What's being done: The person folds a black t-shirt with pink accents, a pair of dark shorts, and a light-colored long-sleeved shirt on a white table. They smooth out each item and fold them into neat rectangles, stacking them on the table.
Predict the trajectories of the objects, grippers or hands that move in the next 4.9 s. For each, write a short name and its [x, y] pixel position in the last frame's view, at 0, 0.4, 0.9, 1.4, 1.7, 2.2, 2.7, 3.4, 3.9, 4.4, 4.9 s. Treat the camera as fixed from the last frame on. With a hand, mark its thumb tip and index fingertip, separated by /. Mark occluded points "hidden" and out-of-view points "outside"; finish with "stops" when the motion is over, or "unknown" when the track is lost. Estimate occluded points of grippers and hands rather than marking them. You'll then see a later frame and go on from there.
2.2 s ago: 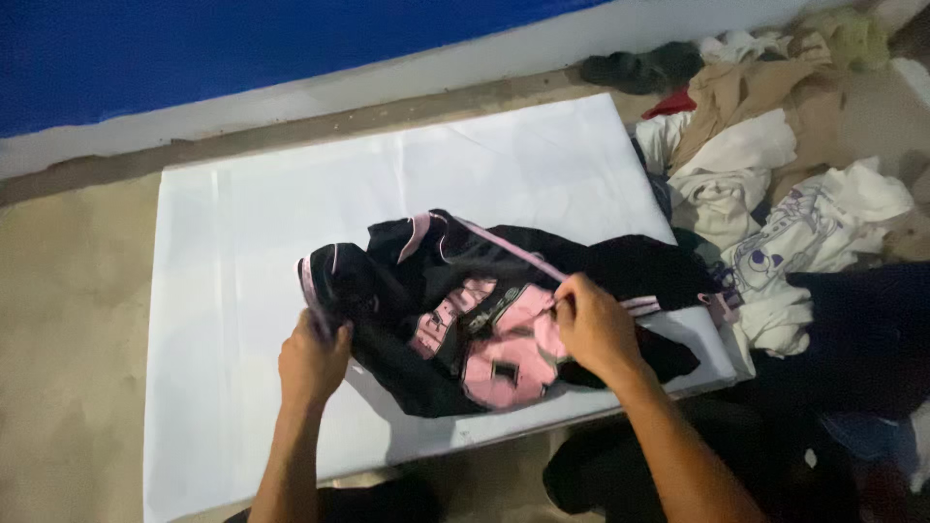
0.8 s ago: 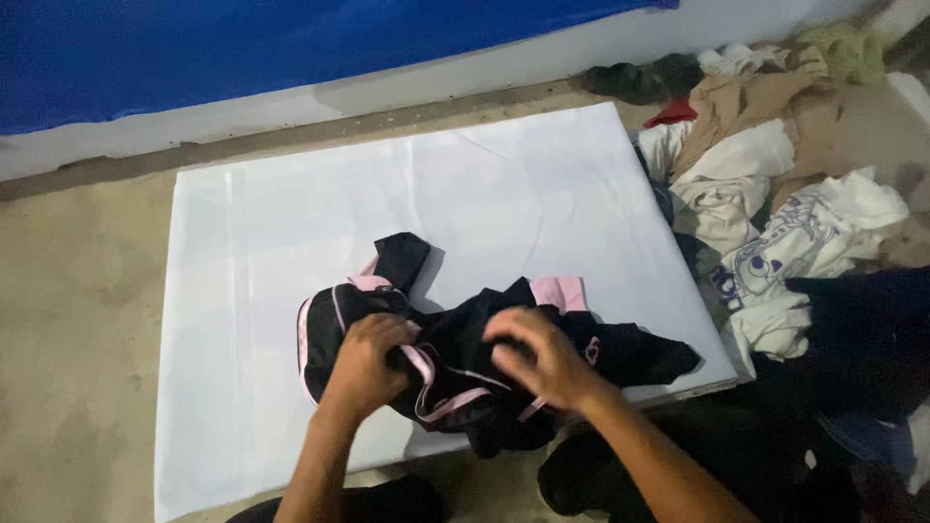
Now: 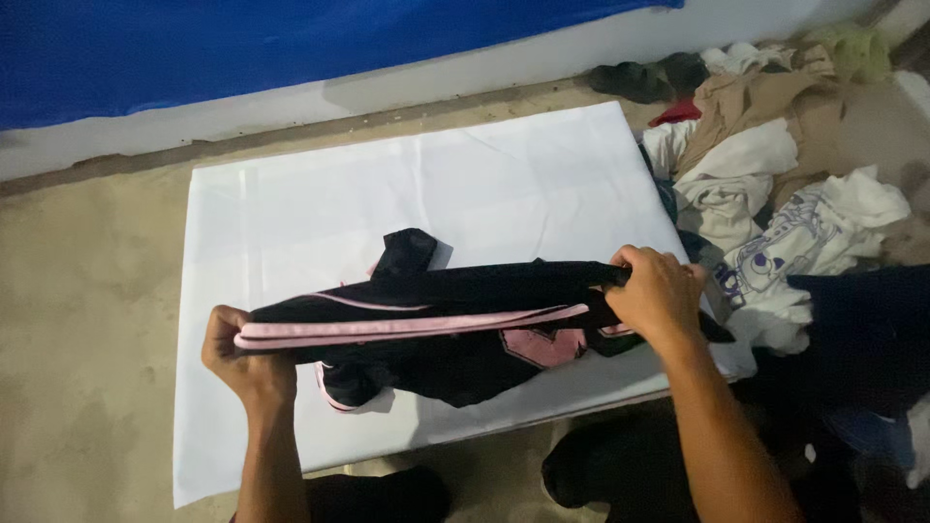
black long-sleeved jersey with pink accents: [465, 320] [483, 356] [454, 164] [465, 277] [461, 261] [477, 289] [479, 308] [456, 296] [466, 285] [452, 254] [456, 256]
left hand: [260, 315]/[256, 339] [402, 390]/[398, 327] [315, 226]/[291, 228] [343, 425]/[329, 408] [271, 347]/[268, 340] [293, 427]/[285, 412] [318, 259]/[299, 250] [250, 186]/[234, 182] [296, 344]/[299, 330] [285, 397]/[291, 372] [321, 408]/[323, 372]
right hand: [606, 290]/[616, 273] [567, 361]/[569, 325] [575, 180]/[586, 129] [619, 325]/[615, 296] [647, 289]/[633, 265] [700, 357]/[671, 316] [594, 219]/[586, 198] [599, 157]/[605, 150] [587, 331]/[573, 295] [610, 280]/[617, 275] [551, 371]/[560, 366]

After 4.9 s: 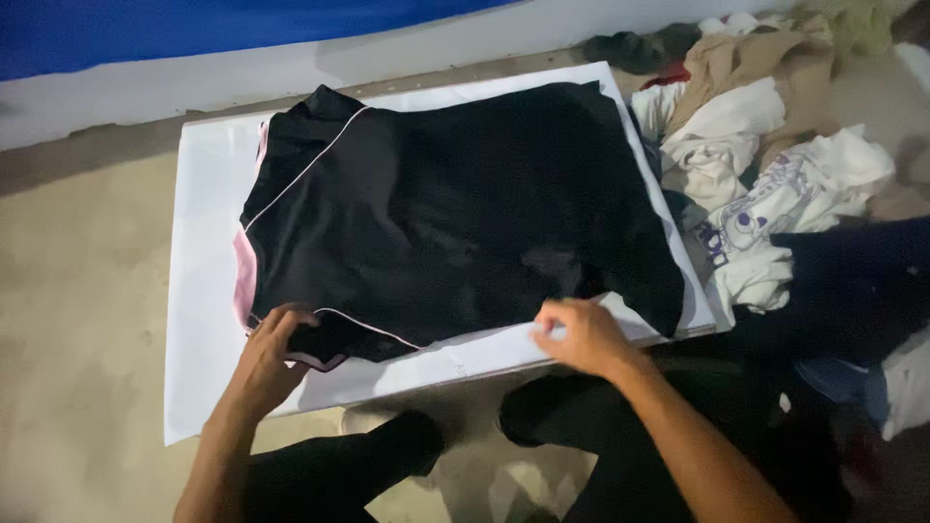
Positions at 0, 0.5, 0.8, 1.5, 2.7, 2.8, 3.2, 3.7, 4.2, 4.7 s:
black long-sleeved jersey with pink accents: [450, 218] [456, 211] [457, 220] [446, 220] [449, 233] [450, 233] [453, 240] [463, 222] [458, 226] [454, 229]
left hand: [313, 358]/[316, 323] [255, 318]/[269, 333] [269, 324]/[273, 314] [299, 345]/[283, 355] [254, 369]/[257, 381] [254, 379]/[256, 387] [262, 386]/[258, 390] [249, 273]/[242, 278] [265, 306]/[259, 307] [249, 359]/[243, 360]
right hand: [539, 330]/[549, 326] [538, 321]/[540, 282] [544, 310]/[547, 308] [631, 256]/[616, 249] [651, 318]/[649, 309] [653, 318]/[655, 311] [672, 330]/[666, 314] [671, 235]/[673, 231] [656, 237]/[667, 228] [661, 250]/[682, 250]

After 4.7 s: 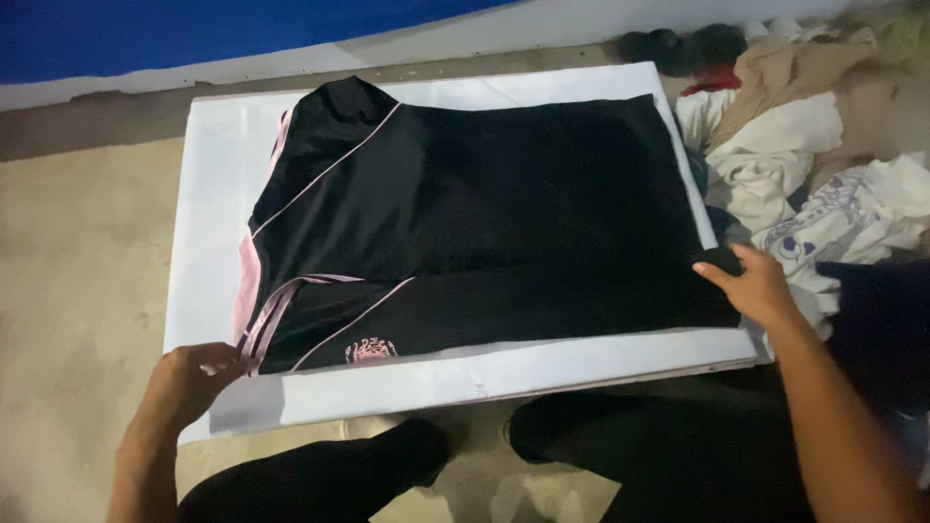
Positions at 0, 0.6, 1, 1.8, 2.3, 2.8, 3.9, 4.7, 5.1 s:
left hand: [251, 364]/[244, 364] [297, 304]/[270, 297] [291, 308]/[275, 307] [291, 315]/[278, 305] [281, 338]/[276, 326] [280, 337]/[272, 324] [273, 350]/[271, 328] [313, 322]/[293, 316] [308, 301]/[298, 309]
right hand: [695, 268]/[717, 268] [586, 250]/[589, 239] [527, 264]/[533, 265] [588, 332]/[595, 323] [601, 279]/[609, 274] [620, 266]/[636, 237] [659, 264]/[652, 258] [652, 299]/[655, 273] [652, 300]/[657, 269]

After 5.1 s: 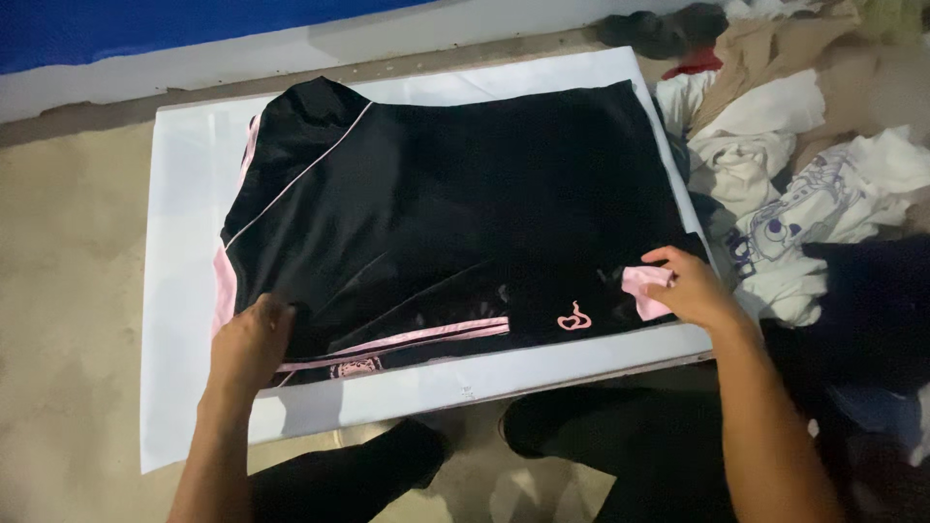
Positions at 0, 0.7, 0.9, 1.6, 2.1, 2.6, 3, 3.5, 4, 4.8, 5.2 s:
black long-sleeved jersey with pink accents: [455, 232] [454, 233] [448, 232] [448, 228] [447, 231] [448, 232] [450, 236] [455, 231] [457, 232] [471, 251] [476, 268]
left hand: [294, 307]/[285, 315] [315, 326]/[298, 318] [333, 373]/[325, 340] [338, 341]/[325, 320] [422, 329]/[397, 259] [495, 321]/[474, 256] [512, 326]/[488, 266] [437, 297]/[442, 307] [385, 312]/[377, 304] [302, 160]/[272, 135] [294, 143]/[272, 129]
right hand: [641, 290]/[645, 259] [649, 297]/[653, 258] [650, 282]/[656, 255] [653, 275]/[657, 253] [638, 273]/[659, 252] [634, 270]/[664, 269] [618, 253]/[637, 225] [481, 289]/[474, 255] [492, 318]/[489, 310] [597, 170]/[588, 133] [611, 128]/[607, 86]

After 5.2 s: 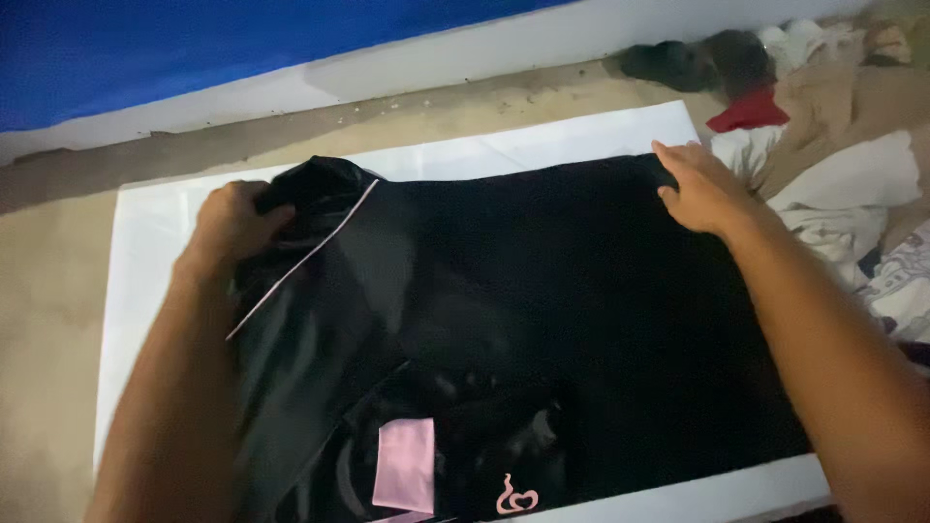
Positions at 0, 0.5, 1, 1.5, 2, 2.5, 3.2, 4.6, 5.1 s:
black long-sleeved jersey with pink accents: [501, 349] [502, 356] [493, 369] [490, 362] [491, 373] [516, 382] [480, 397] [488, 378] [490, 379]
left hand: [288, 210]/[263, 192] [255, 289]/[229, 279] [281, 467]/[285, 428] [243, 445]/[254, 417] [266, 442]/[249, 412] [343, 364]/[323, 350] [343, 404]/[321, 358] [302, 327]/[295, 317] [422, 434]/[405, 414]
right hand: [659, 188]/[655, 140] [749, 253]/[763, 236] [755, 384]/[752, 362] [768, 375]/[771, 359] [721, 348]/[704, 315] [411, 285]/[410, 222] [540, 264]/[543, 261] [617, 381]/[631, 359] [633, 337]/[646, 329]

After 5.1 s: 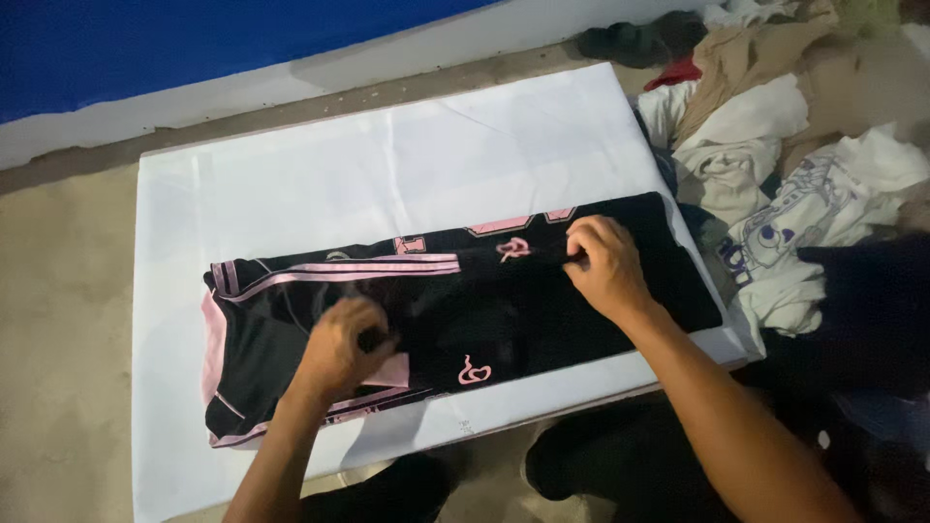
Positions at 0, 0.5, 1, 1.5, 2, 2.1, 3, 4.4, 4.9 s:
left hand: [398, 345]/[384, 332] [359, 275]/[353, 252] [334, 259]/[332, 254] [408, 301]/[382, 252] [439, 266]/[427, 247] [447, 246]/[445, 239] [490, 285]/[471, 247] [388, 267]/[394, 261] [359, 284]/[367, 280]
right hand: [568, 260]/[574, 249] [563, 256]/[590, 241] [597, 238]/[607, 230] [584, 254]/[597, 229] [601, 232]/[608, 205] [600, 231]/[606, 206] [609, 223]/[615, 203] [485, 260]/[478, 239] [465, 324]/[451, 267]

